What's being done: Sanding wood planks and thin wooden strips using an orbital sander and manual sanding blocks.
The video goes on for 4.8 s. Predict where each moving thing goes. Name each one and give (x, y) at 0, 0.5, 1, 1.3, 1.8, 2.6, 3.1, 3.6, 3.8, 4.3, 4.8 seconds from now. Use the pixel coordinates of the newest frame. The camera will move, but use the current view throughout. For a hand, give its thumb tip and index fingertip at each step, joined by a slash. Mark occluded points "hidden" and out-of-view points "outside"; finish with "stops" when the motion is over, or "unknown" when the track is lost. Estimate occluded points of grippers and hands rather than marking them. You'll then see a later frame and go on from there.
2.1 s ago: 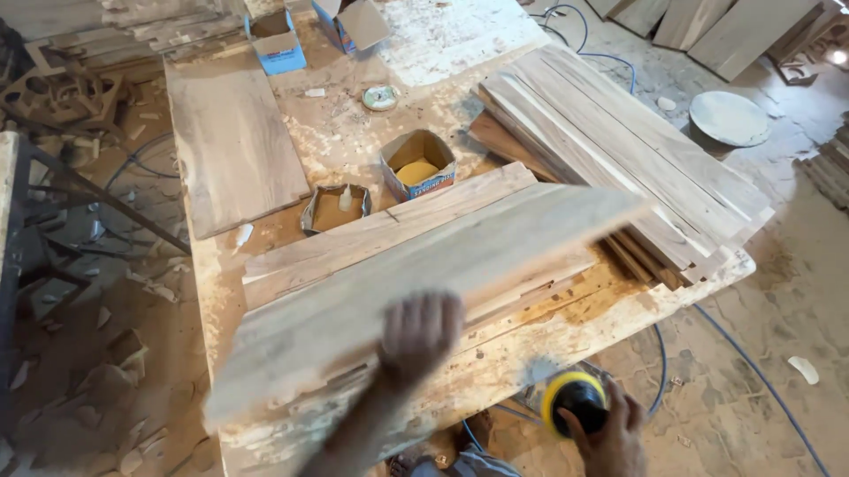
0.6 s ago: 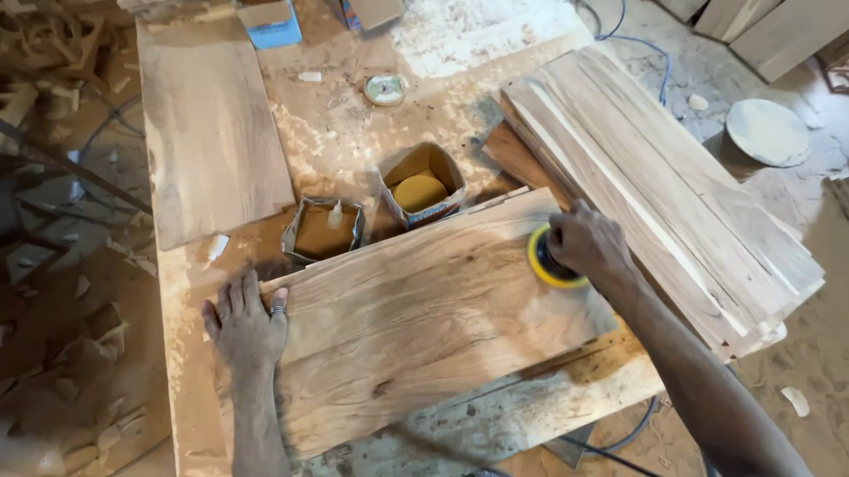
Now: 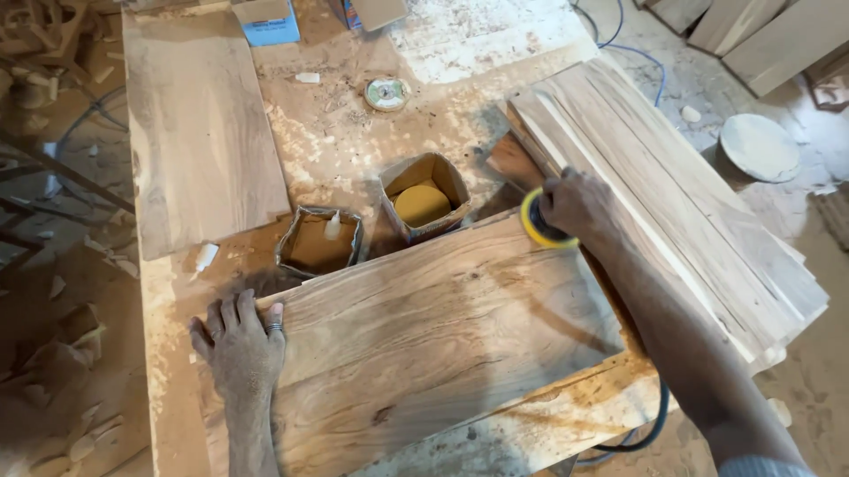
wide wooden plank with knots: (424, 342) (394, 361) (351, 358) (352, 344) (393, 338) (408, 331) (395, 329) (352, 345) (318, 353) (241, 396) (241, 396)
yellow and black orbital sander: (550, 219) (504, 222) (404, 250) (355, 254) (350, 266) (531, 203) (414, 232) (362, 257) (329, 280) (257, 303) (212, 302)
left hand: (280, 306)/(249, 292) (281, 303)/(248, 292) (274, 297)/(240, 286) (268, 294)/(241, 281) (270, 294)/(241, 276) (286, 293)/(248, 280) (283, 303)/(239, 283) (286, 426)/(243, 397) (276, 424)/(237, 401) (263, 429)/(222, 406) (260, 431)/(227, 404)
right hand: (543, 197)/(548, 195) (484, 214)/(501, 199) (377, 250)/(394, 227) (328, 260)/(348, 233) (328, 267)/(342, 241) (510, 199)/(529, 182) (392, 240)/(408, 212) (339, 273)/(354, 239) (306, 295)/(321, 260) (234, 318)/(249, 283) (193, 321)/(201, 281)

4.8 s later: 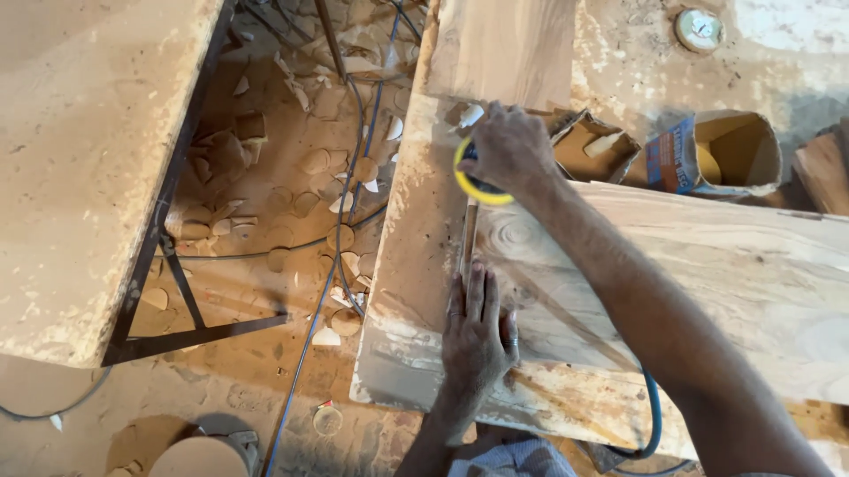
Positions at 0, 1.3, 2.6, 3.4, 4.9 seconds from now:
wide wooden plank with knots: (683, 285) (665, 288) (703, 284) stops
yellow and black orbital sander: (487, 168) (766, 225) outside (808, 256) (676, 221)
left hand: (510, 311)/(488, 272) (602, 253)/(580, 199) outside outside (768, 200)/(750, 205)
right hand: (463, 178)/(483, 143) (738, 214)/(771, 203) (847, 273)/outside (790, 262)/(808, 241) (667, 237)/(681, 215)

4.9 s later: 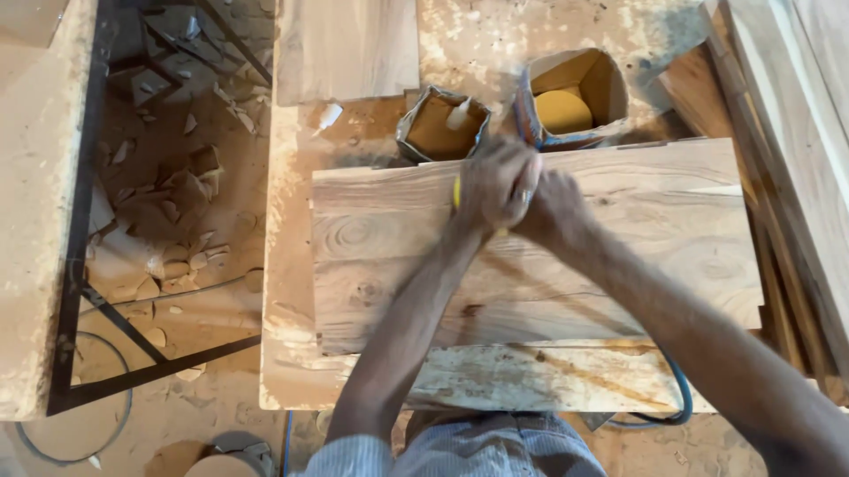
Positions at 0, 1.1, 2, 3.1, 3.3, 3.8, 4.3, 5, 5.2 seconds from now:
yellow and black orbital sander: (488, 196) (386, 174) (309, 190) (308, 209) (324, 238) (396, 232) (624, 203) (707, 241) (713, 210)
left hand: (534, 163)/(534, 169) (413, 158)/(423, 162) (307, 160)/(329, 164) (287, 172)/(308, 180) (308, 198)/(322, 200) (391, 173)/(425, 176) (665, 135)/(671, 156) (753, 176)/(752, 204) (763, 145)/(762, 167)
right hand: (502, 210)/(512, 186) (403, 194)/(416, 171) (315, 243)/(323, 225) (312, 215)/(318, 193) (327, 244)/(332, 223) (388, 231)/(414, 187) (618, 201)/(663, 154) (705, 238)/(759, 189) (712, 212)/(761, 165)

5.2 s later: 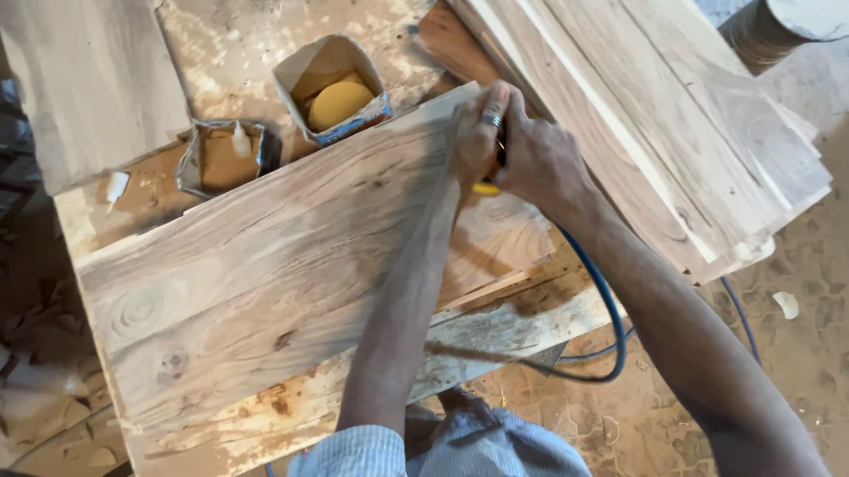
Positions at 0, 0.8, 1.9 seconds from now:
yellow and black orbital sander: (492, 162) (444, 237) (350, 275)
left hand: (498, 91)/(515, 108) (435, 173)/(454, 174) (322, 221)/(351, 218)
right hand: (493, 163)/(513, 107) (443, 239)/(459, 173) (351, 274)/(355, 208)

